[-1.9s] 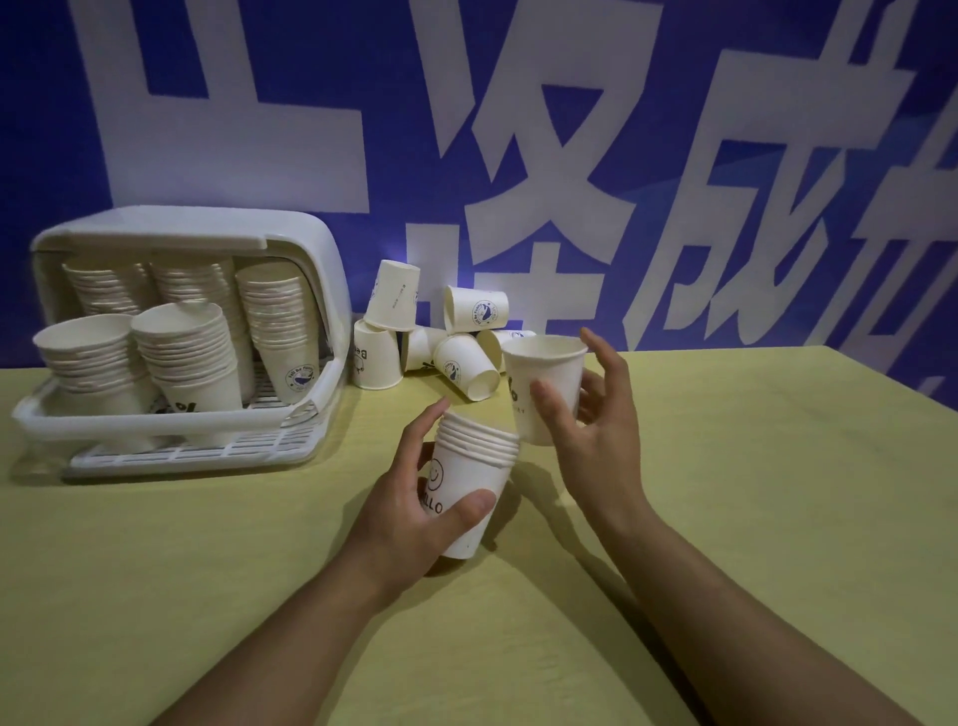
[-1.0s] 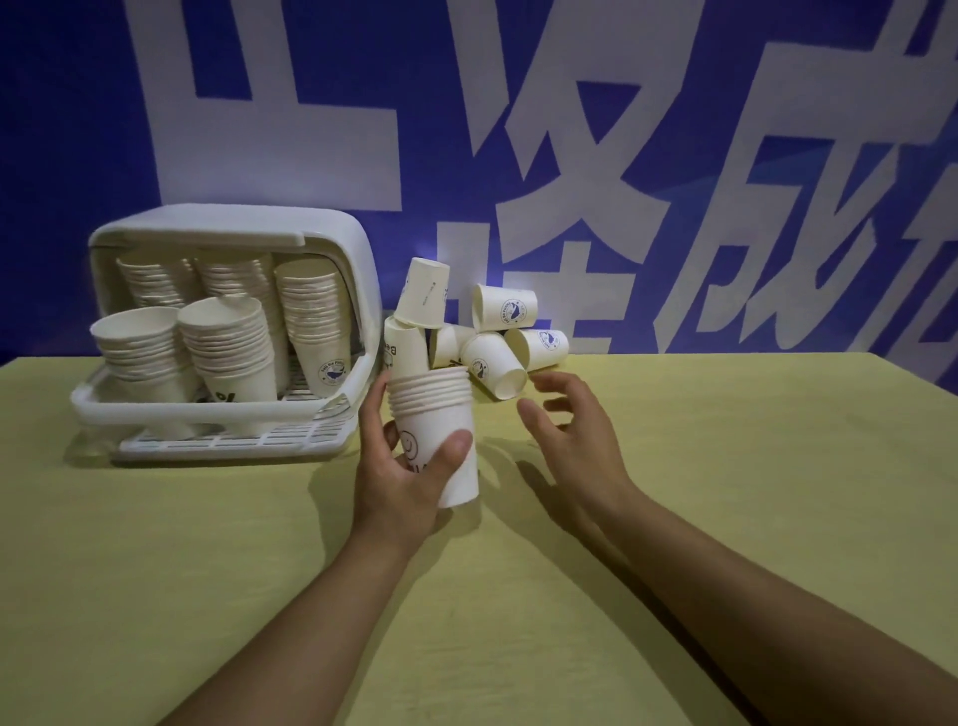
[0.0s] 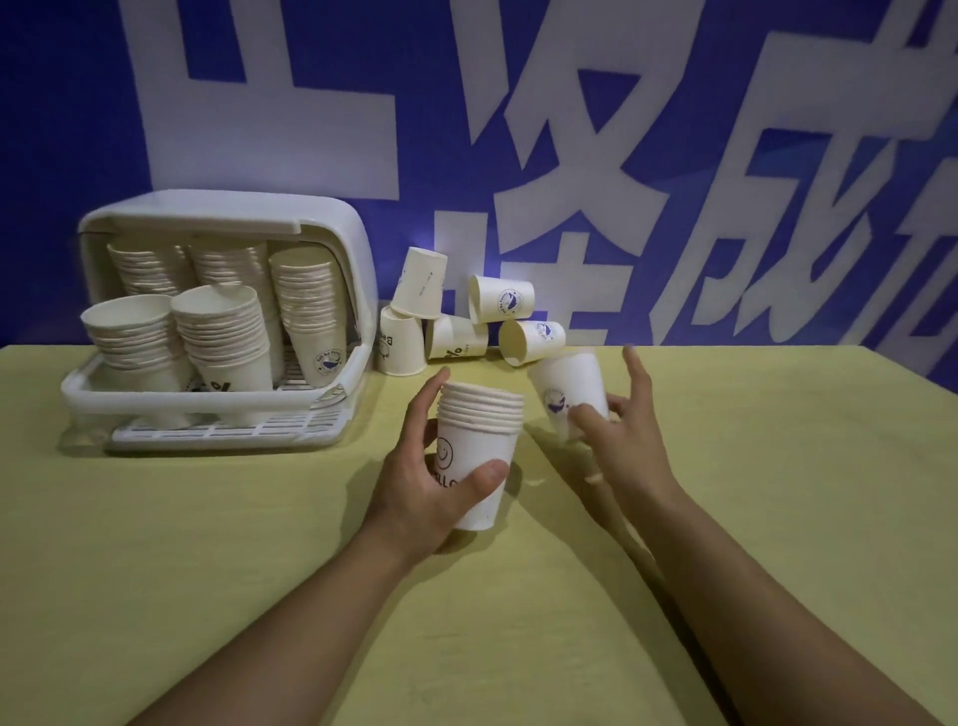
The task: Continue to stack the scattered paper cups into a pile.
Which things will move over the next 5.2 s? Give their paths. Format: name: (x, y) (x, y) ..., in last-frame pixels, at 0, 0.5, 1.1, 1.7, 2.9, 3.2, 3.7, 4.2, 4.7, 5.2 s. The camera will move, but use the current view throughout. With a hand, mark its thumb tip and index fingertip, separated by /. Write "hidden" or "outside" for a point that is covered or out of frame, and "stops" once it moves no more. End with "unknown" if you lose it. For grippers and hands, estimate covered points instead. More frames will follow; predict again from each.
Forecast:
stack of paper cups with smiley print: (477, 454) (508, 490) (474, 451) (444, 427) (489, 457) (466, 442) (442, 421) (444, 422) (475, 443) (494, 460)
white paper cup with blue logo: (570, 394) (549, 383) hidden hidden hidden hidden hidden hidden hidden hidden
white paper cup with blue logo: (501, 298) (501, 298) (501, 298) (499, 298) (503, 386) hidden hidden hidden hidden hidden
white paper cup with blue logo: (531, 341) (531, 341) (531, 341) (531, 341) (531, 341) (531, 341) (532, 339) (528, 344) (570, 345) (514, 363)
left hand: (506, 471)/(449, 364) (537, 517)/(501, 388) (500, 462)/(439, 360) (467, 439)/(404, 353) (525, 484)/(454, 362) (508, 457)/(425, 355) (468, 436)/(399, 351) (473, 440)/(406, 349) (504, 469)/(442, 357) (528, 486)/(468, 368)
right hand: (572, 402)/(629, 341) (540, 411)/(581, 330) (516, 418)/(528, 370) (508, 324)/(509, 273) (531, 394)/(524, 363) (517, 397)/(531, 353) (538, 364)/(540, 310) (519, 367)/(531, 326) (573, 338)/(615, 294) (527, 381)/(541, 333)

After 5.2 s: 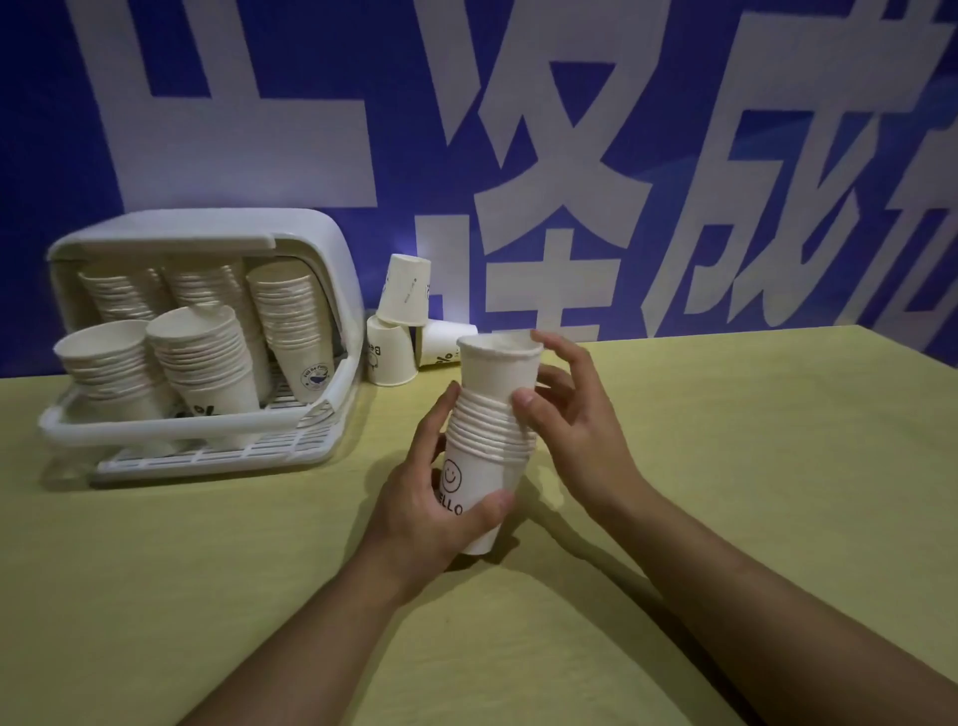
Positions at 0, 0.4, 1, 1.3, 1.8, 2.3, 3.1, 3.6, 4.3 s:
stack of paper cups with smiley print: (484, 470) (425, 429) (402, 417) (395, 416) (433, 435) (496, 478) (472, 456) (401, 417) (375, 411)
white paper cup with small text: (404, 290) (404, 290) (398, 289) (400, 291) (507, 337) (535, 358) (477, 382) hidden hidden
left hand: (520, 495)/(452, 376) (471, 436)/(376, 368) (437, 415)/(349, 367) (427, 426)/(345, 369) (463, 453)/(395, 364) (516, 509)/(481, 393) (497, 477)/(432, 373) (432, 419)/(346, 370) (400, 415)/(329, 374)
right hand: (513, 386)/(525, 335) (504, 400)/(517, 356) (409, 291)/(423, 258) (406, 275)/(421, 264) (530, 341)/(543, 319) (567, 360)/(571, 358) (528, 405)/(517, 375) (479, 381)/(476, 339) (444, 370)/(447, 308)

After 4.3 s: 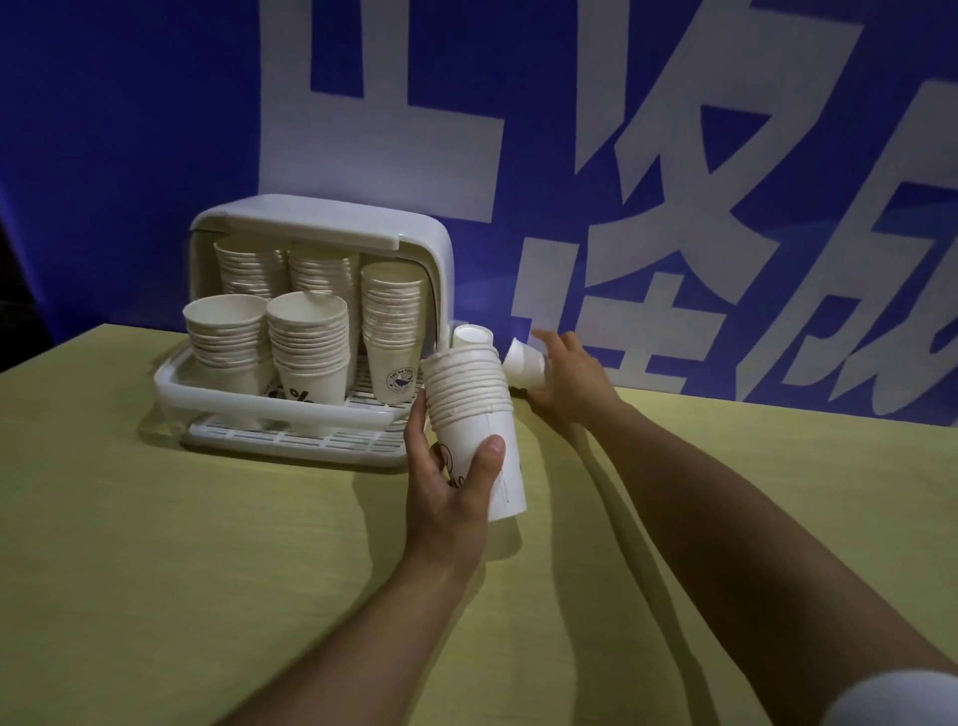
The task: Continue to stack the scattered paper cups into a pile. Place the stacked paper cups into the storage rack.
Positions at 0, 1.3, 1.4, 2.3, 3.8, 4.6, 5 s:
stack of paper cups with smiley print: (474, 433) (569, 500) (567, 505) (408, 330) (383, 369) (363, 361) (363, 361)
white paper cup with leaf print: (525, 365) (615, 425) (609, 429) hidden hidden hidden hidden
white paper cup with cartoon and lettering: (472, 338) (472, 338) (472, 338) (472, 338) (491, 342) (129, 260) (192, 238)
left hand: (504, 443)/(432, 384) (605, 541)/(545, 408) (606, 540)/(540, 403) (439, 354)/(362, 239) (420, 361)/(383, 325) (149, 274)/(78, 190) (217, 261)/(159, 182)
right hand: (522, 396)/(535, 334) (626, 463)/(633, 418) (620, 468)/(628, 422) (469, 308)/(488, 254) (512, 363)/(558, 331) (208, 431)/(232, 408) (249, 472)/(255, 456)

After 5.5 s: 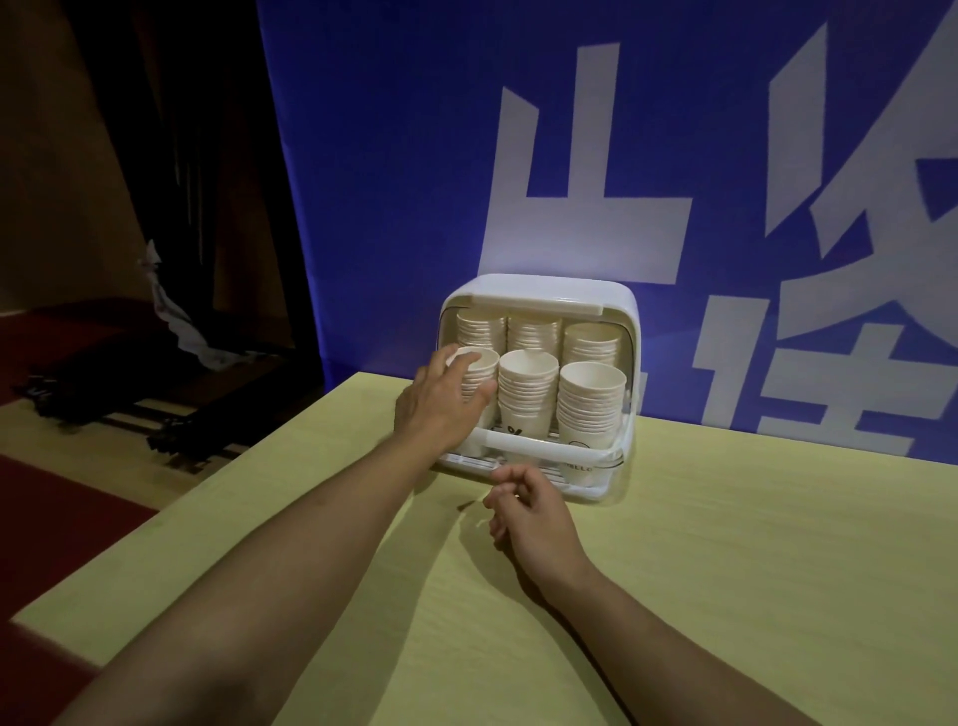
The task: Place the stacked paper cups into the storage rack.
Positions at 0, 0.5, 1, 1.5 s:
left hand: (490, 378)/(474, 351) (484, 401)/(485, 352) (483, 395)/(479, 349) (511, 335)/(508, 290)
right hand: (496, 495)/(491, 481) (553, 395)/(556, 357) (557, 415)/(578, 363) (580, 339)/(598, 304)

